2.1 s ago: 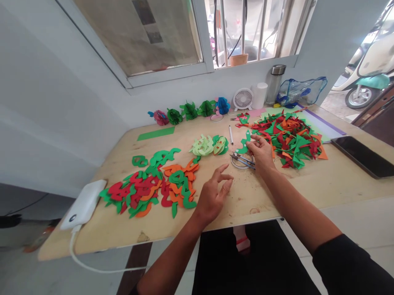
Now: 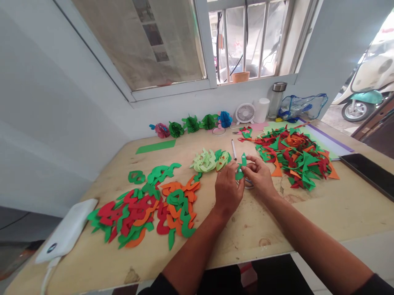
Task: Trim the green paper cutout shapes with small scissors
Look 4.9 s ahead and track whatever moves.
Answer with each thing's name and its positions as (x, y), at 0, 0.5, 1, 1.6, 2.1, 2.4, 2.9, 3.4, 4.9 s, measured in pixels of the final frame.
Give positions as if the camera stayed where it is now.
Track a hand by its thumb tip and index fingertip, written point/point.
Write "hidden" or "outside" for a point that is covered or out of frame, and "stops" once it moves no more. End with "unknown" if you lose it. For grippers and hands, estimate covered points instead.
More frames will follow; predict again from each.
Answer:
green paper cutout: (241, 167) (240, 169) (238, 170) (236, 172) (237, 172) (237, 172) (238, 171) (238, 170) (228, 171)
left hand: (241, 178)/(240, 166) (241, 179)/(240, 165) (239, 178)/(237, 166) (237, 177)/(234, 163) (238, 177)/(235, 164) (238, 178)/(235, 164) (238, 178)/(236, 165) (236, 177)/(231, 162) (227, 172)/(220, 162)

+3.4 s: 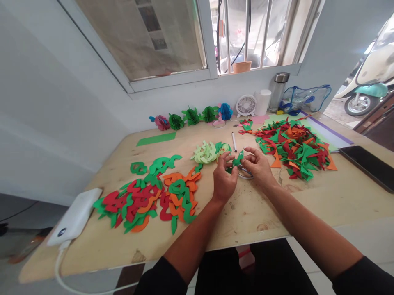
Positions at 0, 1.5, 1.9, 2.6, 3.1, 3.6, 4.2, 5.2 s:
small metal scissors: (244, 168) (243, 168) (238, 169) stops
green paper cutout: (238, 161) (227, 162) (229, 161) (232, 159) stops
left hand: (236, 168)/(231, 153) (227, 162)/(220, 153) (228, 164)/(222, 152) (230, 164)/(225, 153) (231, 164)/(225, 153) stops
right hand: (241, 160)/(245, 151) (244, 155)/(244, 153) (234, 166)/(234, 167) (234, 166)/(236, 171) stops

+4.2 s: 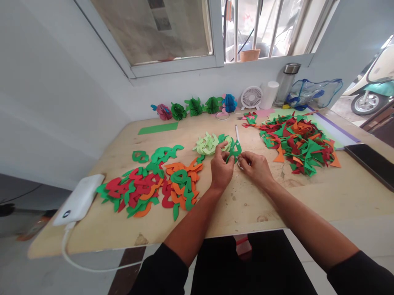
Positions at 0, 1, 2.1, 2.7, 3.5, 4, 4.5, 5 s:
small metal scissors: (239, 161) (238, 160) (239, 159) (240, 162) (244, 164) (248, 163) (251, 165) (253, 164)
green paper cutout: (236, 152) (237, 154) (237, 151) (239, 153) (239, 155) (242, 158) (245, 157) (247, 155)
left hand: (233, 158)/(229, 145) (235, 159)/(231, 145) (236, 159)/(230, 146) (239, 158)/(230, 144) (239, 156)/(228, 142) (242, 159)/(232, 143) (245, 162)/(237, 144) (242, 158)/(236, 144)
right hand: (240, 160)/(239, 164) (240, 160)/(240, 162) (240, 158)/(240, 166) (240, 159)/(244, 162) (240, 158)/(248, 163) (245, 151)/(246, 158) (248, 148)/(250, 155) (255, 144)/(256, 149)

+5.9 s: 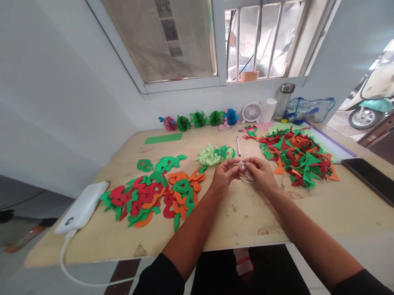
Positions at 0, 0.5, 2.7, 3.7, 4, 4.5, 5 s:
green wavy paper cutout: hidden hidden hidden (243, 171) (242, 173) (241, 172) (243, 206)
green wavy paper cutout: hidden hidden hidden (241, 177) (242, 179) (240, 178) (244, 208)

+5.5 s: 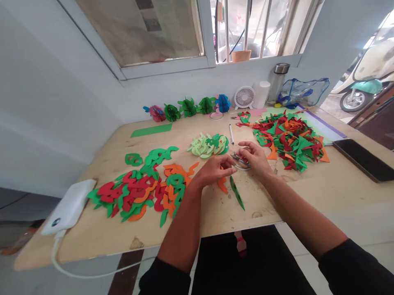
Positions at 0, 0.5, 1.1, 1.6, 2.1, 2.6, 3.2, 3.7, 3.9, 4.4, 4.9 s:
green wavy paper cutout: (236, 193) (234, 190) (230, 157) (228, 154) (233, 146) (232, 146) (231, 149) (238, 145) (237, 146) (229, 152) (221, 154)
green wavy paper cutout: (238, 195) (235, 192) (230, 158) (228, 155) (233, 149) (232, 149) (230, 155) (230, 171) (232, 180) stops
left hand: (236, 171)/(236, 169) (231, 180)/(239, 179) (227, 155)/(226, 154) (227, 155)/(225, 153) (233, 154)/(230, 155) (236, 158)/(228, 142) (227, 153)/(227, 149) (229, 167)/(233, 166) (228, 164)/(231, 164) (227, 149)/(228, 147) (222, 149)/(220, 150)
right hand: (239, 150)/(239, 146) (240, 150)/(239, 146) (238, 151)/(238, 144) (236, 154)/(236, 143) (237, 155)/(236, 143) (236, 156)/(236, 145) (235, 157)/(234, 146) (239, 152)/(240, 141) (237, 153)/(239, 141) (231, 159)/(231, 147) (232, 157)/(231, 148)

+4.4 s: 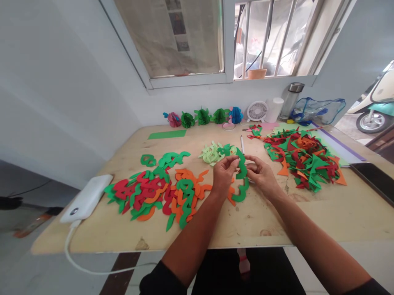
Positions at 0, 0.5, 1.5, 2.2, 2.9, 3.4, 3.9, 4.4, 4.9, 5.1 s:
green wavy paper cutout: (241, 164) (233, 165) (243, 167) stops
left hand: (240, 160)/(240, 159) (234, 160)/(231, 160) (243, 168)/(245, 169) (241, 169)/(245, 170) stops
right hand: (242, 171)/(243, 159) (243, 169)/(243, 160) (246, 165)/(246, 166) (245, 167)/(246, 168) stops

